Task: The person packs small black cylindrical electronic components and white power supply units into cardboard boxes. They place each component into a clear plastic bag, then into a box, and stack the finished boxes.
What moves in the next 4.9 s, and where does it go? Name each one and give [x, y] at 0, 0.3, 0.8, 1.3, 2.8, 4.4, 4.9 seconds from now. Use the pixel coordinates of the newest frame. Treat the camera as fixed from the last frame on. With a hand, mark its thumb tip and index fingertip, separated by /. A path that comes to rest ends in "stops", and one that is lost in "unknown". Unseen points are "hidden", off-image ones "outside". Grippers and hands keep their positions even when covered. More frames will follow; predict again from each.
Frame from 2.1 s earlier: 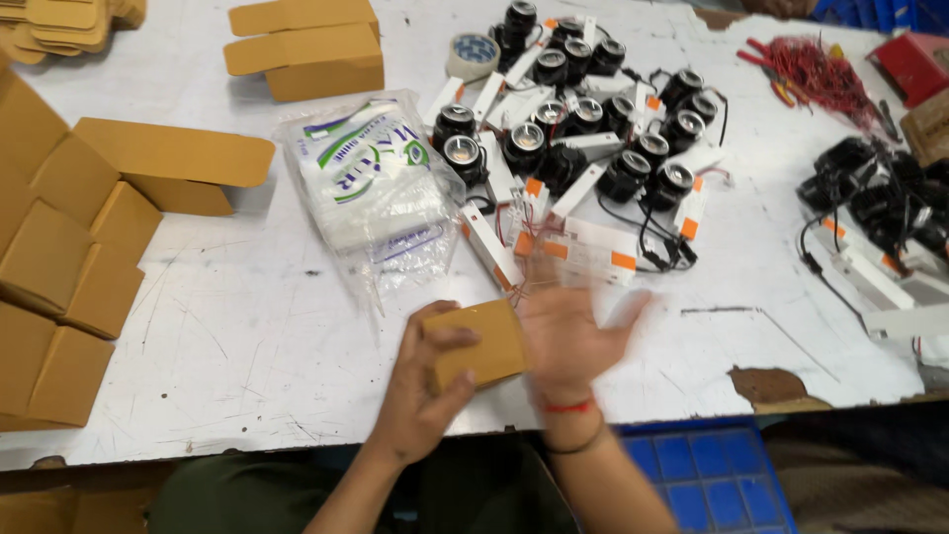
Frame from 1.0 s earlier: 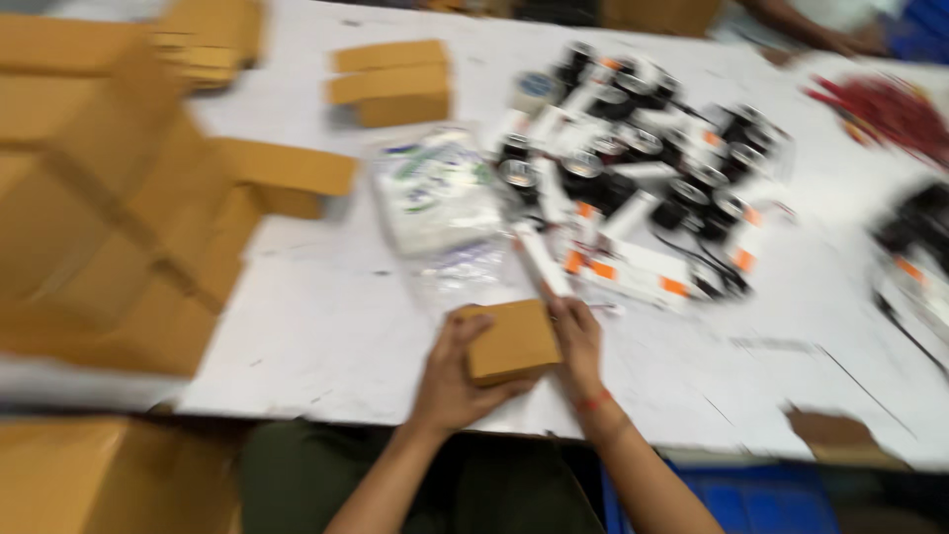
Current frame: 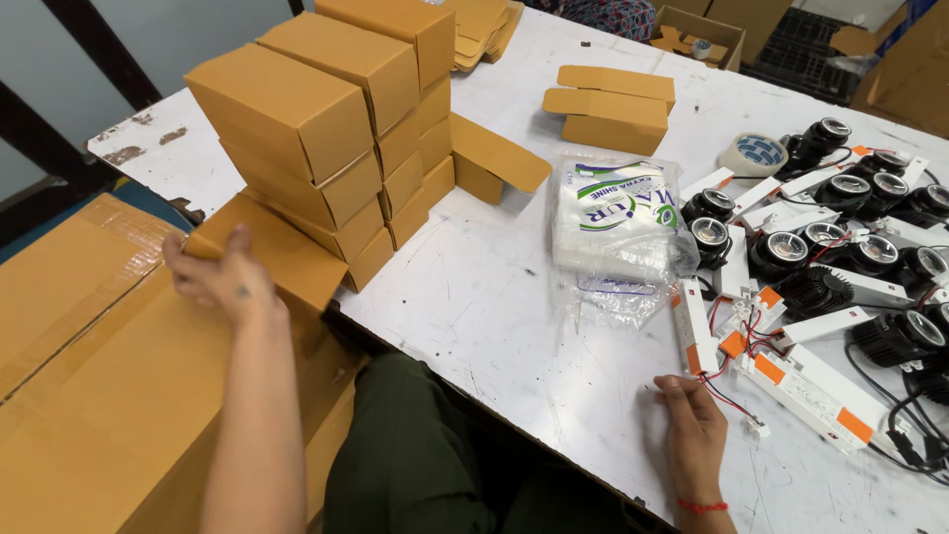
closed brown cardboard box: [274, 255] [290, 264] [321, 262] [362, 264] stops
clear plastic bag: hidden hidden hidden hidden hidden [568, 307] [619, 358]
left hand: [240, 234]/[171, 241] [245, 238]/[197, 241] [281, 226]/[269, 211] [376, 223]/[363, 215] [477, 387]/[462, 396] [603, 295]/[604, 247] [581, 294]/[567, 261]
right hand: [670, 386]/[660, 382] [655, 383]/[648, 378] [649, 388]/[643, 381] [640, 393]/[635, 389] [642, 349]/[634, 336] [581, 367]/[575, 355] [673, 348]/[675, 349]

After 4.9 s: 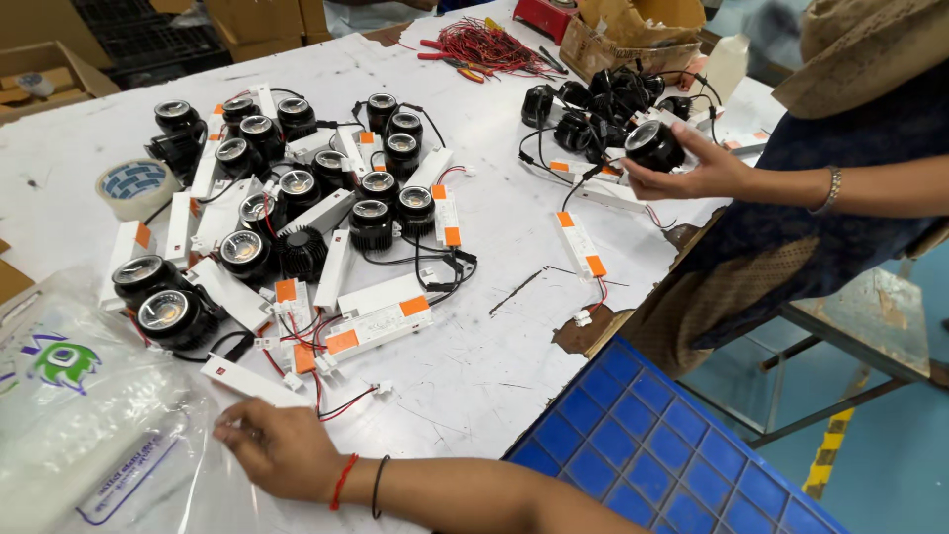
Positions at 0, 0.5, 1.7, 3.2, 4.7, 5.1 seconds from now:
clear plastic bag: [215, 482] outside outside outside outside outside
left hand: [100, 485]/[32, 480] outside outside outside outside outside
right hand: [216, 440]/[228, 428] outside outside/[232, 527] outside [246, 523]/[271, 530] [248, 526]/[271, 529]

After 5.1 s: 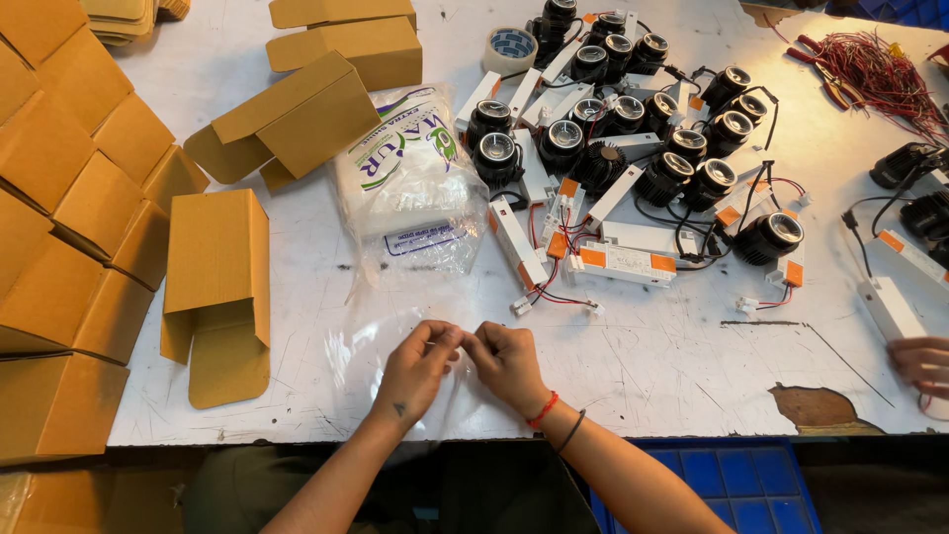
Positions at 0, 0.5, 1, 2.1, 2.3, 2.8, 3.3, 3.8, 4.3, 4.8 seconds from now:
clear plastic bag: [393, 371] [399, 369] [397, 333] [432, 335] [414, 330] [366, 332] [365, 325] [361, 344] [393, 327] [393, 327]
black cylindrical spotlight: [497, 156] [497, 156] [497, 156] [497, 156] [497, 156] [497, 156] [510, 179] [521, 186] stops
white power supply unit: [516, 243] [516, 243] [516, 243] [516, 243] [516, 243] [509, 265] [635, 348] [638, 330] [672, 346] [672, 346]
left hand: [454, 331]/[460, 335] [468, 349]/[451, 345] [423, 327]/[415, 305] [489, 372]/[484, 344] [433, 348]/[436, 329] [416, 346]/[424, 334] [421, 350]/[429, 338] [430, 352]/[434, 338] [509, 430]/[501, 401] [445, 360]/[428, 341]
right hand: [465, 336]/[474, 350] [456, 358]/[469, 360] [461, 327]/[474, 322] [486, 305]/[428, 286] [467, 361]/[426, 350] [519, 305]/[534, 275] [659, 376]/[664, 343] [598, 317]/[605, 283] [446, 269]/[455, 250] [443, 278]/[449, 265]

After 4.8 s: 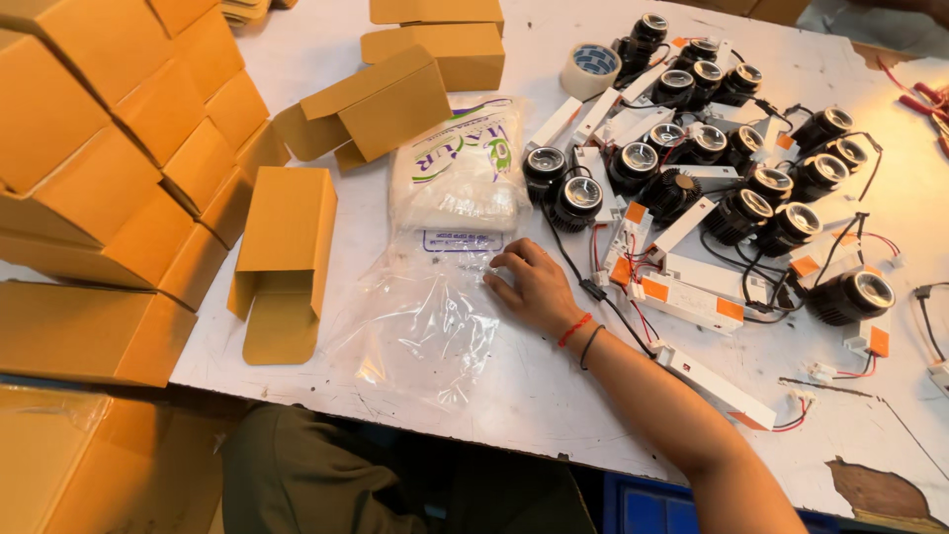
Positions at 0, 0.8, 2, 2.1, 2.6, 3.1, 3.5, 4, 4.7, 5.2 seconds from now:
clear plastic bag: [421, 338] [421, 338] [421, 338] [421, 338] [387, 338] [424, 331] [450, 331] [489, 342] [520, 349] [462, 354]
black cylindrical spotlight: [578, 202] [578, 202] [580, 281] [575, 298] [566, 315] [514, 361] [504, 353] [493, 343] [497, 313] [438, 322]
left hand: [476, 362]/[463, 340] [447, 355]/[437, 334] unknown
right hand: [487, 282]/[495, 269] [524, 244]/[530, 238] [590, 283]/[579, 242] [598, 296]/[567, 265] [586, 306]/[548, 290] [540, 356]/[489, 334] [527, 340]/[492, 334] [510, 364]/[498, 307] [498, 340]/[514, 304] [482, 374]/[483, 325]

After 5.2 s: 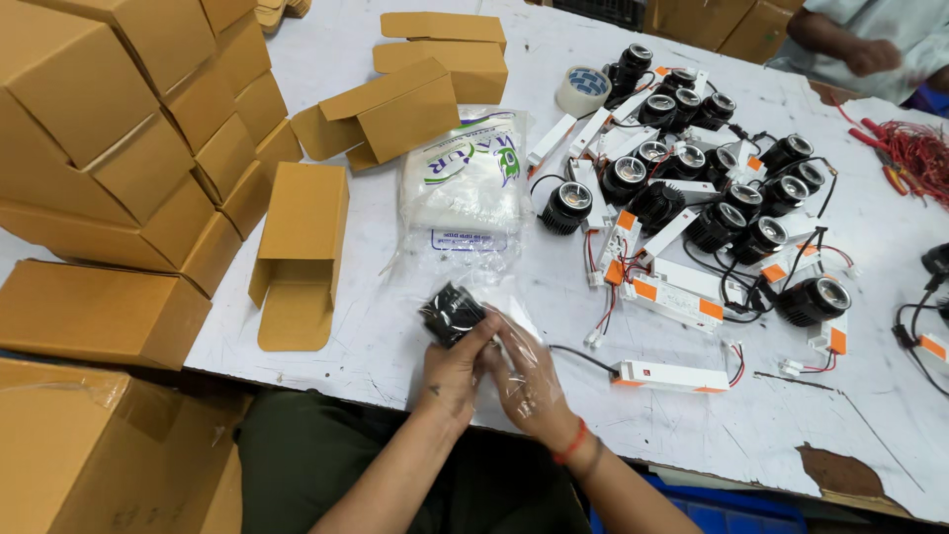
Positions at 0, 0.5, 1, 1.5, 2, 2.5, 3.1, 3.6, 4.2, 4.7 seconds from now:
open brown cardboard box: [302, 234] [302, 234] [302, 234] [302, 234] [302, 234] [302, 234] [302, 234] [302, 234] [415, 276] [468, 280]
clear plastic bag: [486, 334] [478, 313] [477, 322] [358, 327] [76, 404] [164, 340] [245, 323] [215, 335] [276, 464] [480, 351]
black cylindrical spotlight: [452, 314] [456, 305] [461, 315] [344, 328] [76, 400] [183, 332] [246, 330] [231, 340] [275, 469] [359, 311]
white power supply unit: [670, 377] [670, 377] [670, 377] [593, 384] [417, 345] [371, 260] [320, 249] [290, 254] [465, 347] [558, 385]
left hand: [499, 326]/[494, 322] [504, 339]/[497, 320] [496, 351]/[490, 325] [412, 351]/[352, 294] [203, 328]/[211, 355] [255, 291]/[279, 285] [306, 279]/[340, 292] [291, 284]/[329, 301] [352, 385]/[374, 396] [477, 317]/[509, 326]
right hand: [495, 362]/[498, 315] [611, 409]/[617, 337] [488, 372]/[502, 342] [626, 416]/[629, 366] [449, 381]/[471, 370] [377, 285]/[406, 282] [339, 301]/[353, 257] [317, 272]/[316, 218] [503, 384]/[477, 324] [584, 410]/[589, 377]

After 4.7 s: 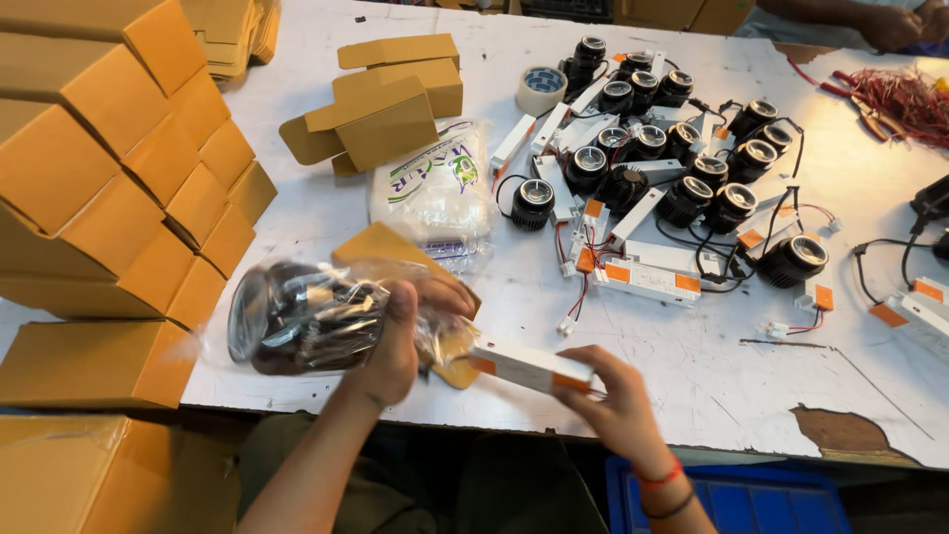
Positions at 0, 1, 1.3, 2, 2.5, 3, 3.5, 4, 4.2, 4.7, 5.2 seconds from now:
open brown cardboard box: [403, 274] [396, 285] [412, 286] [387, 286] [403, 295] [415, 314] [469, 329] [446, 323] [443, 327] [462, 305] [434, 283]
clear plastic bag: [319, 317] [347, 205] [340, 226] [433, 268] [415, 249] [426, 279] [450, 385] [397, 397] [391, 372] [407, 316] [409, 320]
black cylindrical spotlight: [301, 317] [343, 200] [338, 222] [437, 273] [416, 251] [426, 279] [453, 393] [390, 408] [389, 379] [407, 327] [417, 326]
white power supply unit: [531, 366] [438, 302] [445, 290] [445, 292] [445, 294] hidden hidden hidden hidden hidden hidden
left hand: [410, 307]/[456, 313] [370, 218]/[380, 229] [379, 232]/[379, 218] [412, 236]/[433, 206] [377, 263]/[385, 226] [381, 297]/[383, 263] [388, 340]/[414, 297] [350, 355]/[380, 319] [335, 363]/[366, 317] [373, 266]/[406, 254] [401, 305]/[402, 269]
right hand: [558, 386]/[558, 354] [438, 315]/[461, 300] [444, 304]/[472, 299] [435, 305]/[452, 284] [448, 304]/[463, 297] [451, 299]/[479, 271] [434, 297]/[442, 289] [413, 289]/[413, 277] [418, 302]/[414, 294] [398, 269]/[384, 263] [423, 385]/[385, 274]

